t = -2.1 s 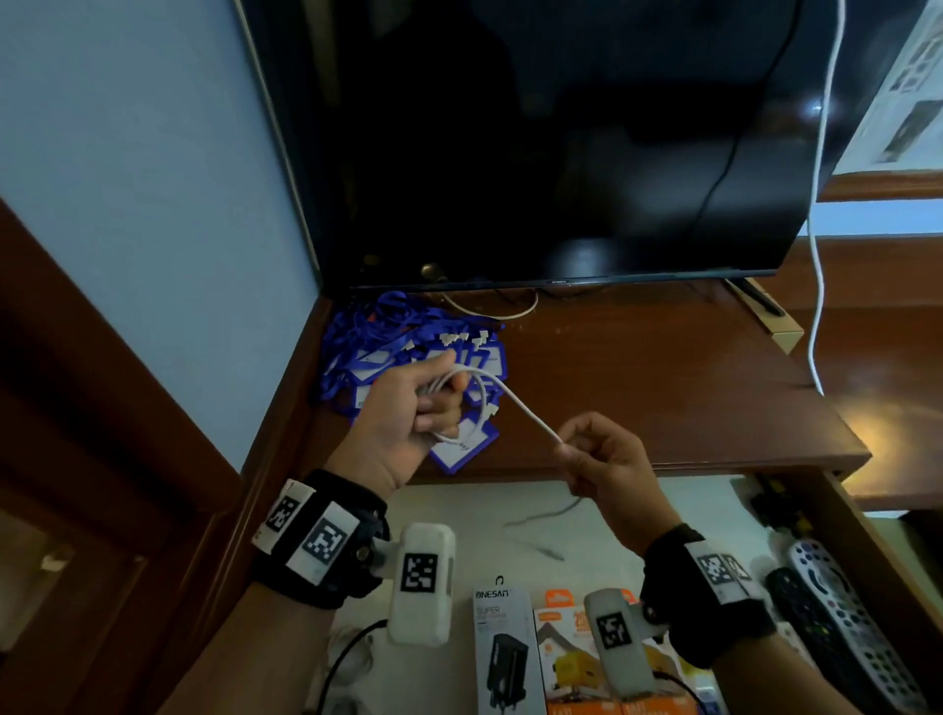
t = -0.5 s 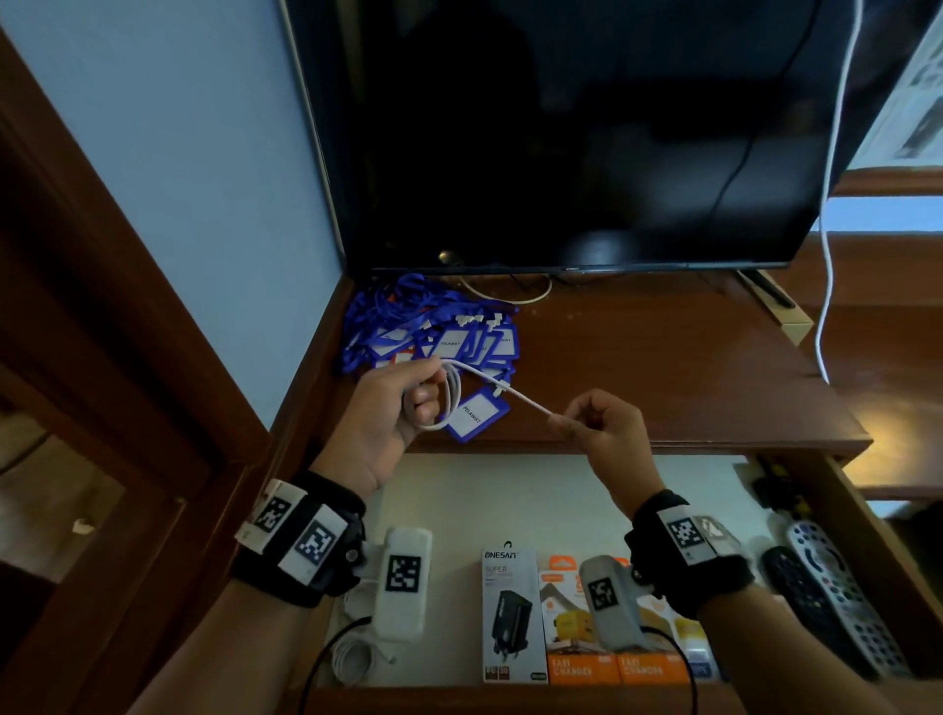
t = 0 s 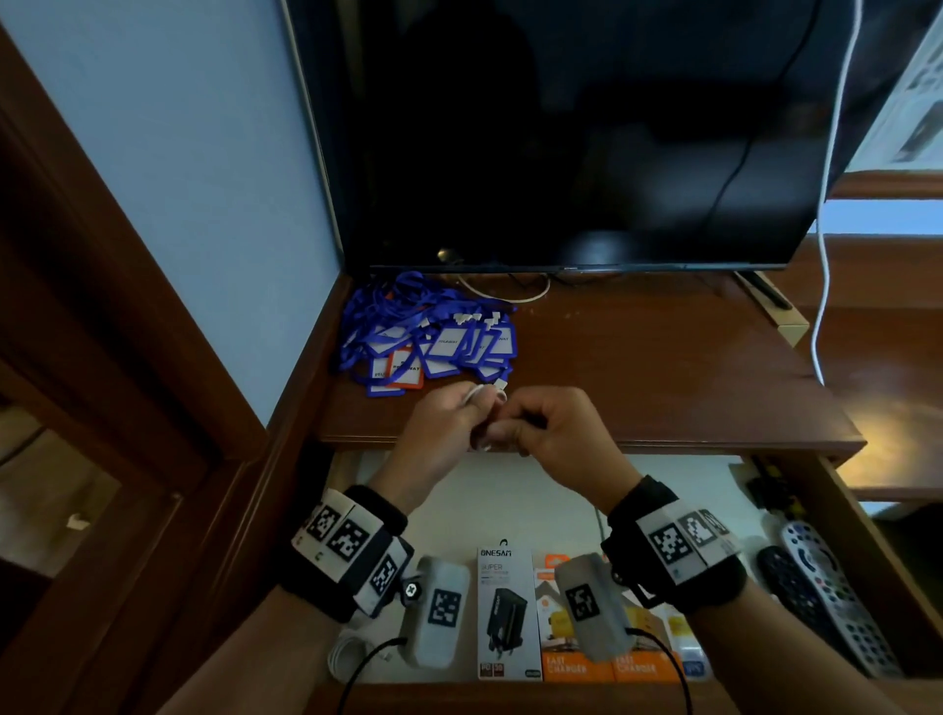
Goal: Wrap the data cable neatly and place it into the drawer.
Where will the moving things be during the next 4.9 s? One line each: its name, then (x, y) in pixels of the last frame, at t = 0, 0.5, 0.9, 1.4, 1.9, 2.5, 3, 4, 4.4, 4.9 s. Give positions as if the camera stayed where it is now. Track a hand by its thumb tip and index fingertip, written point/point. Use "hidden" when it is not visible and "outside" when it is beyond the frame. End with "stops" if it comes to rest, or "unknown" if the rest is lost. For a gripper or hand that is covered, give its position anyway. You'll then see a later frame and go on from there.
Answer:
white data cable: (480, 401) (479, 440) (496, 429) (471, 410) (491, 400) (497, 405) (494, 412) (488, 405) (483, 405) (513, 415)
left hand: (489, 386)/(507, 411) (485, 381)/(495, 427) (509, 401)/(508, 387) (466, 404)/(467, 373) (476, 394)/(483, 371) (480, 396)/(475, 378) (482, 415)/(488, 395) (466, 401)/(465, 379) (466, 401)/(456, 376) (499, 411)/(501, 408)
right hand: (490, 426)/(499, 435) (494, 410)/(492, 439) (507, 406)/(505, 432) (531, 425)/(533, 430) (529, 382)/(508, 403) (502, 419)/(500, 417) (508, 436)/(495, 434) (529, 414)/(540, 423) (538, 418)/(548, 435) (523, 417)/(527, 431)

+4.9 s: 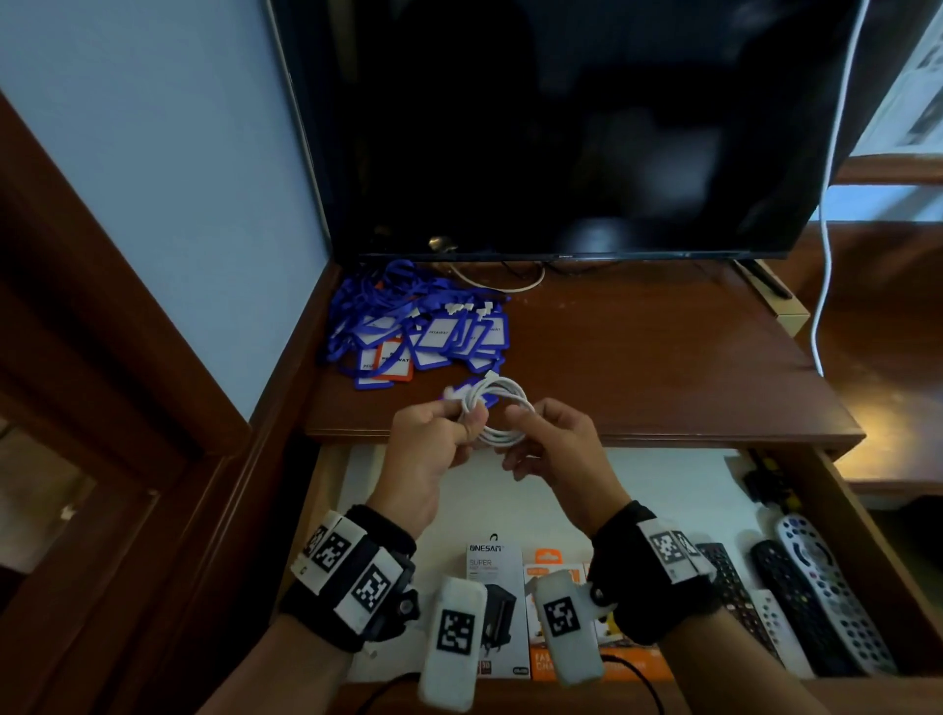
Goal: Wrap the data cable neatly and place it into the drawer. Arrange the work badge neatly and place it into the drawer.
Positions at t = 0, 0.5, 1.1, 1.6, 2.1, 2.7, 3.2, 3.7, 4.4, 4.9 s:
white data cable: (498, 410) (496, 409) (490, 427) (516, 428) (533, 444) (479, 470) (423, 461) (383, 528) (374, 553) hidden
blue work badge with lanyard: (473, 395) (473, 395) (473, 395) (473, 395) (473, 395) (473, 395) (473, 395) (453, 406) (469, 392) (502, 329)
left hand: (484, 406)/(486, 403) (479, 416)/(495, 403) (483, 428)/(505, 424) (530, 441)/(528, 441) (564, 497)/(553, 482) (476, 457)/(450, 443) (412, 447)/(422, 445) (363, 503)/(367, 502) (354, 539)/(347, 531) (497, 369)/(483, 318)
right hand: (509, 412)/(512, 426) (508, 421)/(493, 418) (496, 437)/(485, 458) (530, 434)/(512, 435) (543, 443)/(541, 449) (500, 461)/(500, 469) (428, 444)/(434, 455) (444, 444)/(454, 391) (473, 400)/(460, 382) (507, 334)/(493, 315)

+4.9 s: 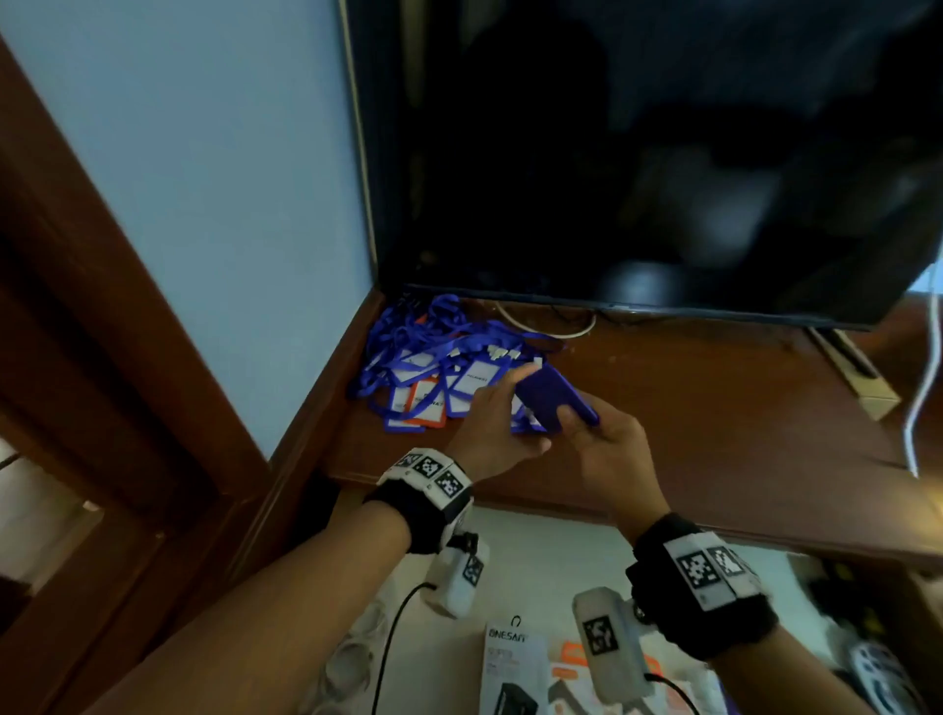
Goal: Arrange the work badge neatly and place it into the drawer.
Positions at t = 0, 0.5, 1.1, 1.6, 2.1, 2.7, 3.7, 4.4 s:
blue work badge with lanyard: (554, 398) (873, 438) (701, 538) (610, 583) (569, 543) (548, 568) (563, 566) (515, 552)
left hand: (543, 439)/(532, 379) (460, 393)/(459, 396) (667, 485)/(676, 522) (619, 574)/(618, 547) (573, 531)/(578, 479) (529, 539)/(544, 480) (525, 547)/(535, 539) (488, 546)/(494, 540)
right hand: (562, 409)/(549, 387) (911, 453)/(898, 450) (714, 577)/(704, 526) (690, 583)/(669, 543) (564, 550)/(567, 512) (545, 586)/(560, 602) (616, 530)/(587, 567) (554, 563)/(542, 581)

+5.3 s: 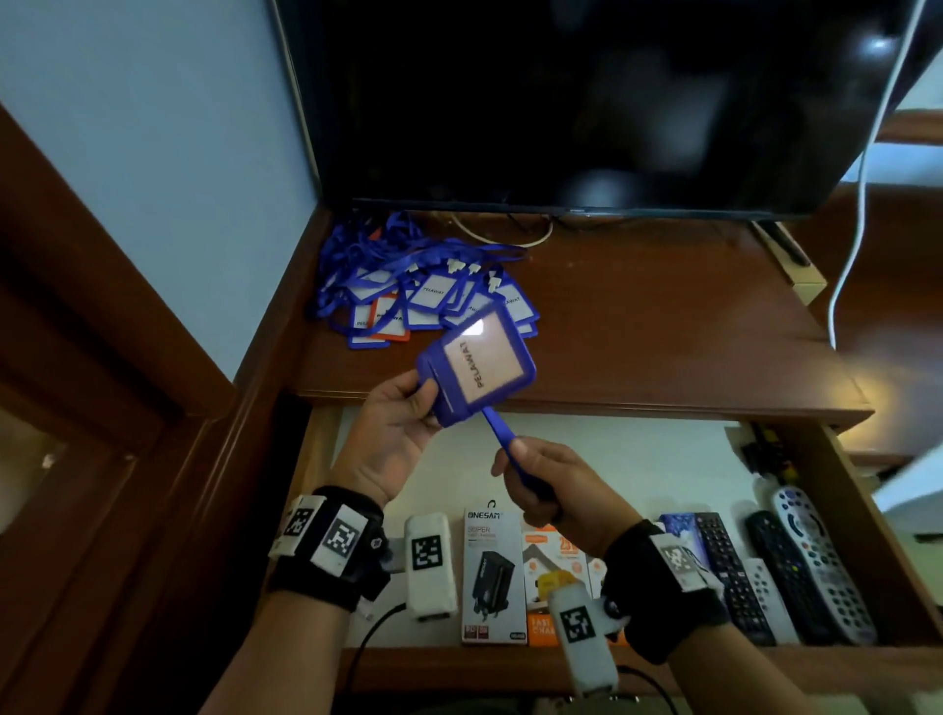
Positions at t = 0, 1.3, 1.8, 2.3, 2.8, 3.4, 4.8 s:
blue work badge with lanyard: (479, 363) (505, 366) (511, 434) (616, 509) (653, 407) (425, 402) (447, 587)
blue work badge with lanyard: (470, 305) (470, 305) (470, 305) (470, 305) (470, 305) (470, 305) (515, 341)
left hand: (442, 387)/(459, 364) (456, 381)/(466, 374) (490, 423)/(493, 425) (550, 480)/(552, 477) (571, 413)/(578, 397) (399, 431)/(402, 423) (450, 552)/(453, 542)
right hand: (511, 439)/(498, 472) (498, 442)/(489, 470) (529, 417)/(524, 450) (578, 432)/(597, 466) (576, 403)/(567, 424) (500, 344)/(488, 342) (534, 331)/(536, 325)

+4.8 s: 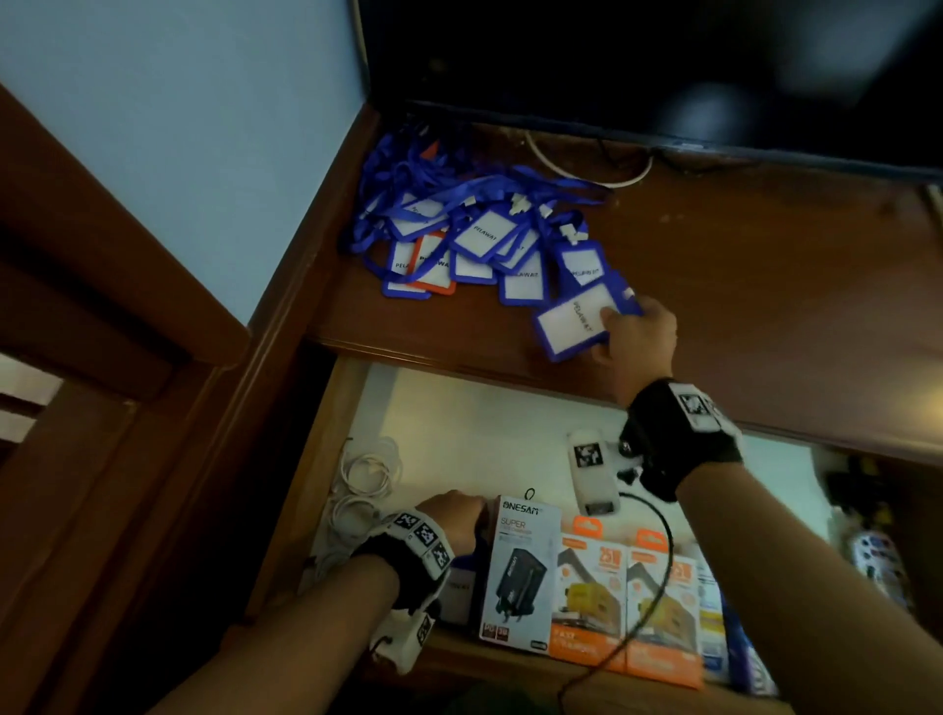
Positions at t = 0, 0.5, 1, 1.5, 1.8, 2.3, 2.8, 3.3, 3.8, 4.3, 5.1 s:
blue work badge with lanyard: (458, 593) (460, 640) outside stops
blue work badge with lanyard: (581, 317) (636, 475) (647, 534) (535, 525) (551, 499) (562, 524) (539, 566) (514, 408) (555, 449) (556, 613) (536, 481)
left hand: (467, 536)/(472, 523) (543, 469)/(543, 480) (674, 526)/(670, 504) (558, 517)/(587, 480) (567, 485)/(582, 443) (561, 503)/(579, 411) (512, 565)/(519, 552) (487, 429)/(490, 427) (520, 453)/(519, 442) (523, 595)/(538, 586) (506, 488)/(503, 489)
right hand: (608, 310)/(611, 301) (670, 466)/(673, 459) (671, 505)/(684, 476) (622, 497)/(630, 544) (599, 494)/(586, 488) (576, 529)/(558, 529) (558, 547)/(565, 577) (585, 527)/(589, 577) (538, 576)/(550, 596) (581, 538)/(589, 574) (524, 549)/(529, 594)

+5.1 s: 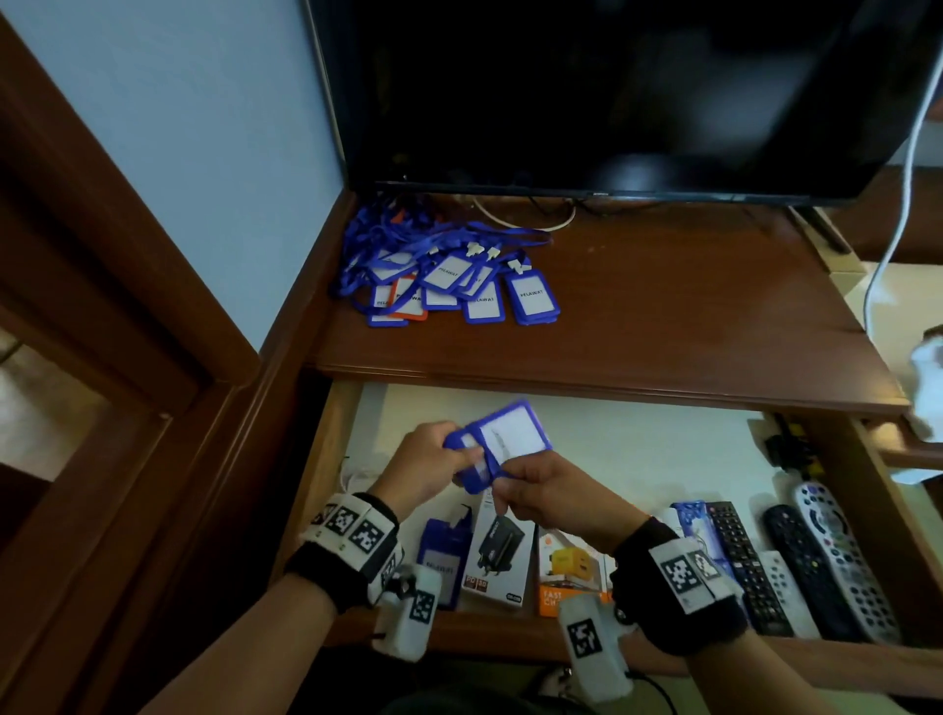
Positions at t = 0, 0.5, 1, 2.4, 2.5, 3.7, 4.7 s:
blue work badge with lanyard: (442, 560) (442, 560) (442, 560) (391, 549) (395, 553) (401, 562) (376, 564)
blue work badge with lanyard: (504, 441) (544, 533) (532, 440) (441, 548) stops
blue work badge with lanyard: (532, 295) (532, 295) (532, 295) (532, 295) (532, 295) (535, 307) (513, 402)
left hand: (480, 447)/(478, 448) (508, 514)/(513, 508) (498, 438)/(505, 426) (408, 511)/(405, 511) (409, 517)/(409, 513) (427, 524)/(431, 507) (494, 380)/(501, 385)
right hand: (495, 478)/(502, 508) (519, 470)/(538, 494) (509, 434)/(518, 438) (467, 543)/(466, 546) (469, 539)/(466, 548) (514, 344)/(533, 329) (495, 442)/(519, 375)

